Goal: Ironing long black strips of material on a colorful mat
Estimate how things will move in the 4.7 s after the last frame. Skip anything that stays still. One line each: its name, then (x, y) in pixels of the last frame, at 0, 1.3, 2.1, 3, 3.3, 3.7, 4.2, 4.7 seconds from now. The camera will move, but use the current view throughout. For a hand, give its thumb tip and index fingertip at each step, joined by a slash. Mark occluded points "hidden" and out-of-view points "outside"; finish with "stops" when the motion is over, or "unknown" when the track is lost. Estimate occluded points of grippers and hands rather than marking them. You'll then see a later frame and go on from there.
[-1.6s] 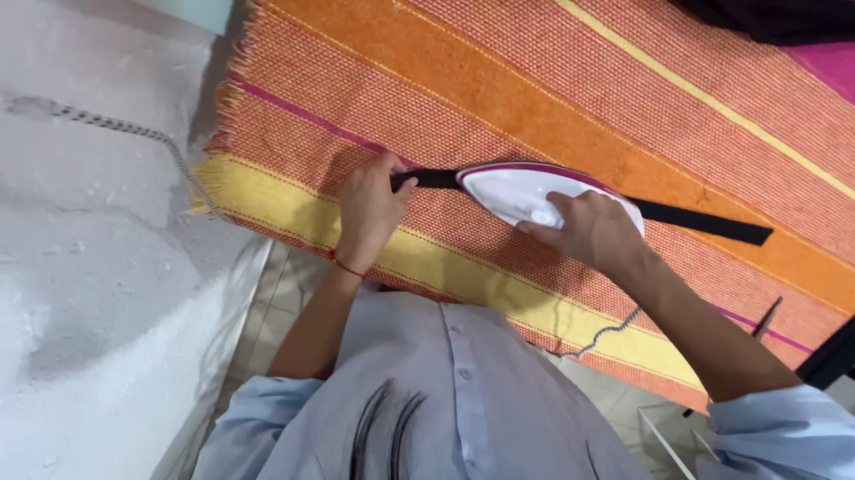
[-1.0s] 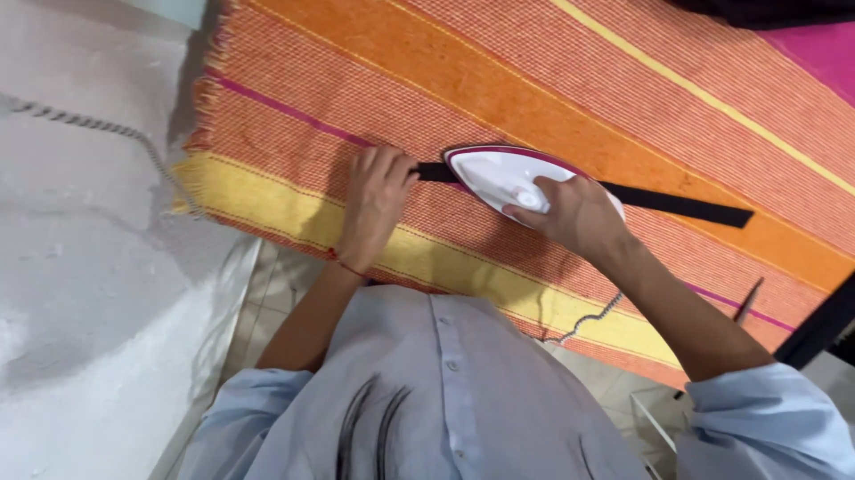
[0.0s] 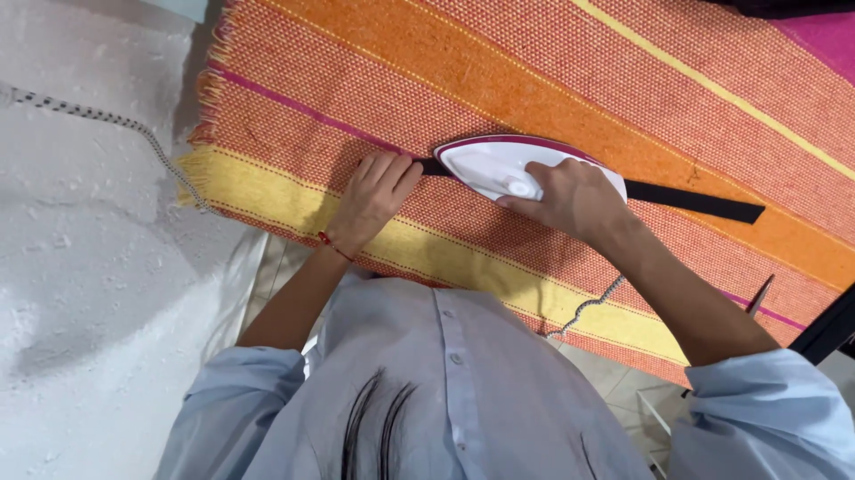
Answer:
white and magenta iron: (532, 175) (534, 174) (538, 183) (532, 187) (533, 191) (526, 191) (526, 194) (506, 181)
long black fabric strip: (568, 181) (573, 180) (577, 182) (592, 176) (591, 176) (588, 178) (575, 172) (575, 172)
left hand: (416, 171)/(421, 163) (415, 164)/(414, 163) (411, 160)/(407, 160) (423, 160)/(417, 166) (422, 160)/(412, 163) (418, 159)/(410, 159) (387, 163)/(381, 159) (387, 161)/(381, 156)
right hand: (508, 201)/(532, 180) (509, 206)/(532, 187) (513, 213)/(536, 193) (505, 215)/(530, 200) (509, 215)/(532, 202) (499, 215)/(526, 204) (498, 214)/(525, 203) (476, 204)/(503, 190)

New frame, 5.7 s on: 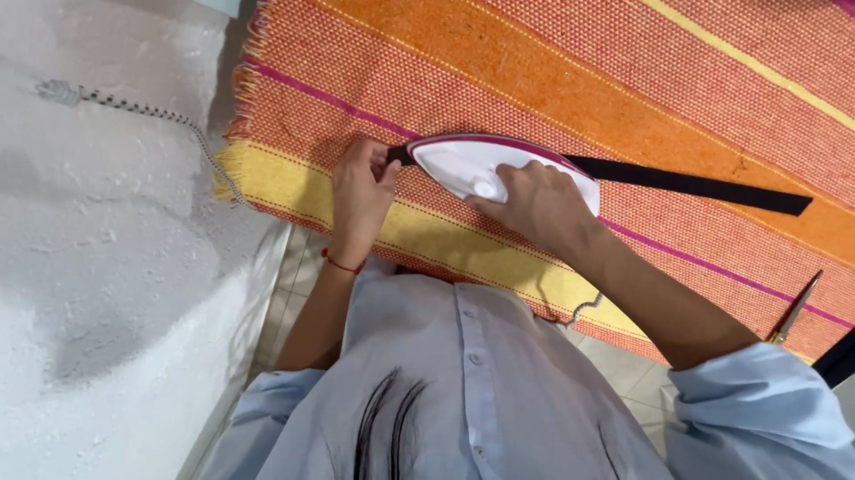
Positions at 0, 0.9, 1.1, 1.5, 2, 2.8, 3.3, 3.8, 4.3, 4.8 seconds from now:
white and magenta iron: (505, 175) (524, 199) (551, 189) (476, 154) (455, 181) (461, 152) (484, 157) (498, 164) (511, 154) (530, 169)
left hand: (399, 163)/(390, 158) (382, 154)/(381, 159) (385, 148)/(381, 154) (395, 150)/(388, 159) (392, 149)/(391, 161) (395, 152)/(390, 166) (399, 149)/(390, 161) (395, 153)/(387, 162) (393, 150)/(386, 162) (397, 156)/(388, 165)
right hand: (472, 200)/(504, 188) (493, 214)/(526, 203) (529, 197)/(561, 202) (452, 147)/(485, 158) (437, 173)/(464, 187) (441, 140)/(472, 164) (459, 144)/(487, 174) (481, 151)/(502, 183) (505, 138)/(517, 174) (530, 152)/(536, 185)

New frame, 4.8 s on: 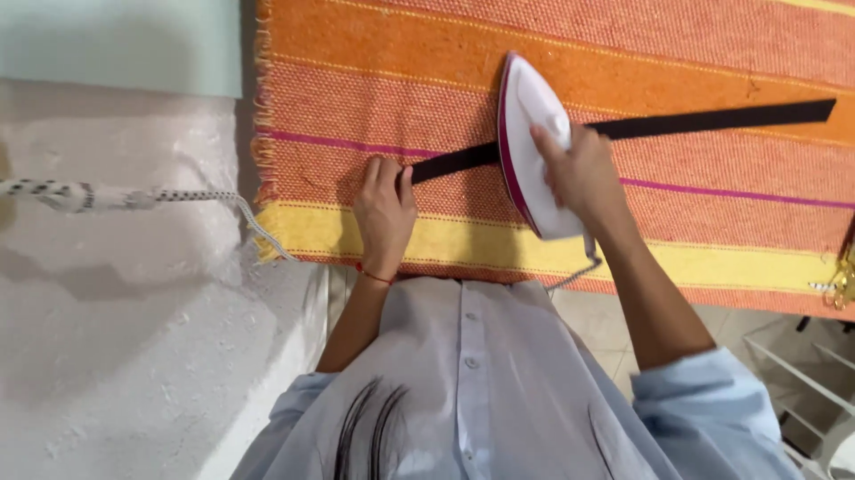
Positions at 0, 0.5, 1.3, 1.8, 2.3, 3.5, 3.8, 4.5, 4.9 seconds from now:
white and magenta iron: (541, 148) (559, 162) (584, 242) (584, 242) (584, 242) (584, 242) (584, 242) (568, 225) (628, 185)
long black fabric strip: (609, 131) (614, 133) (600, 142) (579, 170) (609, 174) (793, 196) (622, 151) (484, 134) (458, 135)
left hand: (412, 168)/(405, 179) (411, 171)/(404, 183) (414, 177)/(404, 185) (419, 196)/(412, 198) (426, 204)/(427, 203) (685, 203)/(658, 206) (573, 149)/(555, 148) (523, 108)/(534, 105) (551, 169)/(564, 128)
right hand: (537, 132)/(551, 162) (557, 147)/(567, 177) (665, 182)/(663, 170) (758, 164)/(773, 165) (782, 156)/(825, 145) outside (749, 174)/(762, 167) (563, 258)/(570, 233) (627, 185)/(625, 204)

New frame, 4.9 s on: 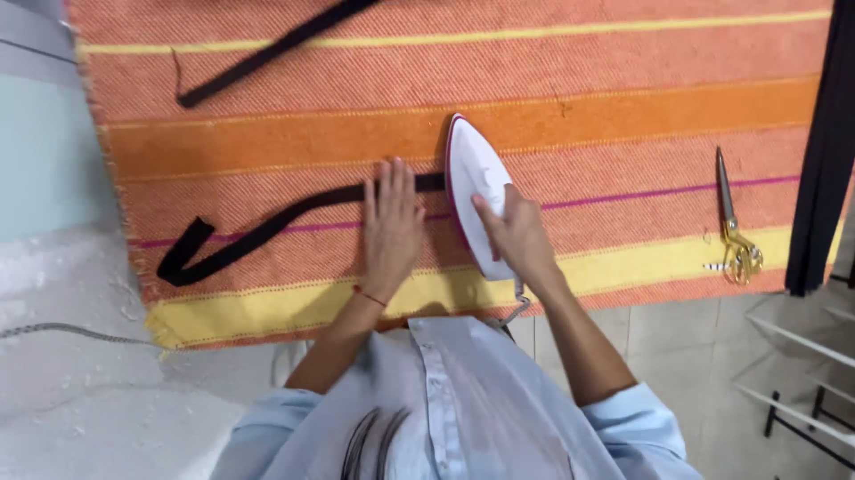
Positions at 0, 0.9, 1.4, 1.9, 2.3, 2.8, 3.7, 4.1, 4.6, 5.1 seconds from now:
white and magenta iron: (482, 199) (461, 166) (471, 174) (481, 186) (487, 173) (495, 187) (398, 179) (412, 201) (437, 179) (456, 168)
long black fabric strip: (307, 203) (294, 213) (304, 205) (305, 203) (302, 209) (300, 205) (272, 213) (266, 230) (296, 201) (297, 205)
left hand: (414, 202)/(406, 165) (423, 214)/(423, 174) (430, 209)/(428, 170) (432, 209)/(429, 169) (430, 215)/(425, 175) (429, 211)/(422, 170) (356, 229)/(340, 181) (360, 238)/(335, 193) (375, 219)/(357, 171) (376, 222)/(359, 175)
right hand: (472, 203)/(487, 216) (455, 156)/(467, 184) (466, 168)/(480, 190) (481, 180)/(491, 203) (487, 164)/(498, 187) (496, 184)/(505, 204) (370, 174)/(411, 182) (400, 186)/(427, 191) (414, 168)/(442, 185) (448, 155)/(461, 186)

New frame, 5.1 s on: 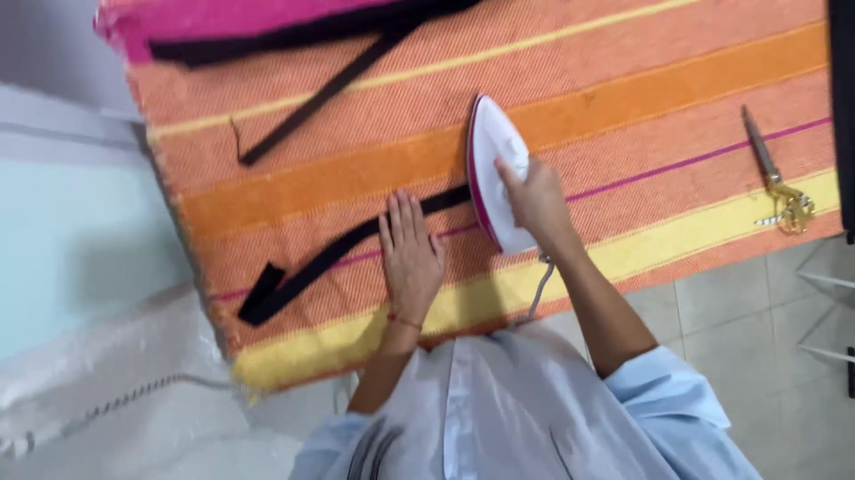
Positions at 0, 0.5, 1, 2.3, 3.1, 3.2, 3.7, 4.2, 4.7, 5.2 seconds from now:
white and magenta iron: (504, 176) (520, 171) (533, 178) (413, 204) (441, 209) (441, 194) (469, 201) (481, 181) (500, 170) (515, 174)
left hand: (434, 238)/(414, 196) (431, 231)/(410, 189) (429, 233)/(408, 190) (387, 247)/(360, 214) (387, 250)/(358, 217) (388, 251)/(360, 218) (388, 255)/(360, 224) (383, 254)/(356, 221) stops
right hand: (496, 165)/(510, 192) (518, 160)/(533, 183) (533, 165)/(541, 190) (390, 203)/(425, 204) (421, 207)/(456, 210) (422, 187)/(458, 192) (466, 192)/(487, 210) (484, 169)/(497, 188) (503, 153)/(515, 171) (519, 161)/(530, 179)

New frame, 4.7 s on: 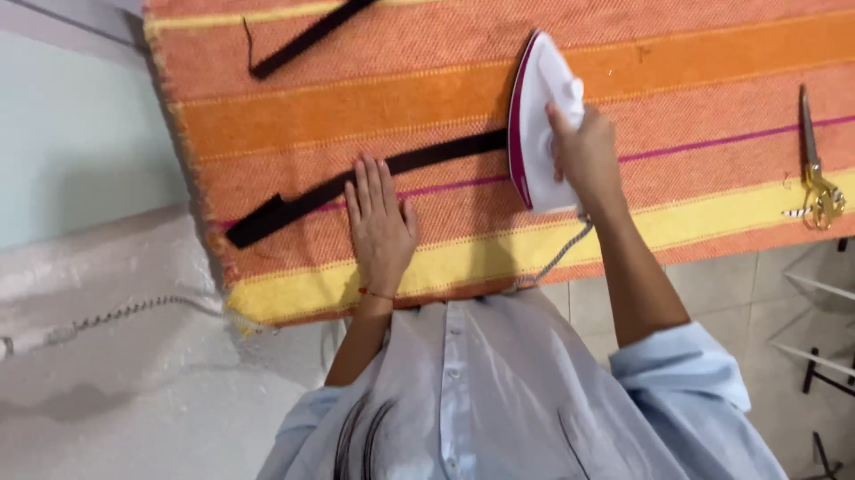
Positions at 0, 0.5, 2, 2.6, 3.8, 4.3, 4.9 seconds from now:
white and magenta iron: (546, 125) (562, 133) (733, 148) (733, 148) (512, 159) (534, 152) (569, 151)
long black fabric strip: (374, 171) (378, 170) (544, 162) (446, 162) (429, 173) (429, 170) (428, 177)
left hand: (406, 201)/(382, 160) (407, 201)/(381, 160) (615, 82)/(615, 39) (271, 155)/(258, 141) (445, 148)/(438, 107) (452, 151)/(434, 105) (451, 158)/(432, 114)
right hand: (550, 108)/(558, 131) (566, 120)/(572, 141) (493, 215)/(496, 175) (588, 178)/(588, 185) (491, 149)/(518, 160) (522, 141)/(546, 158) (559, 140)/(573, 161)

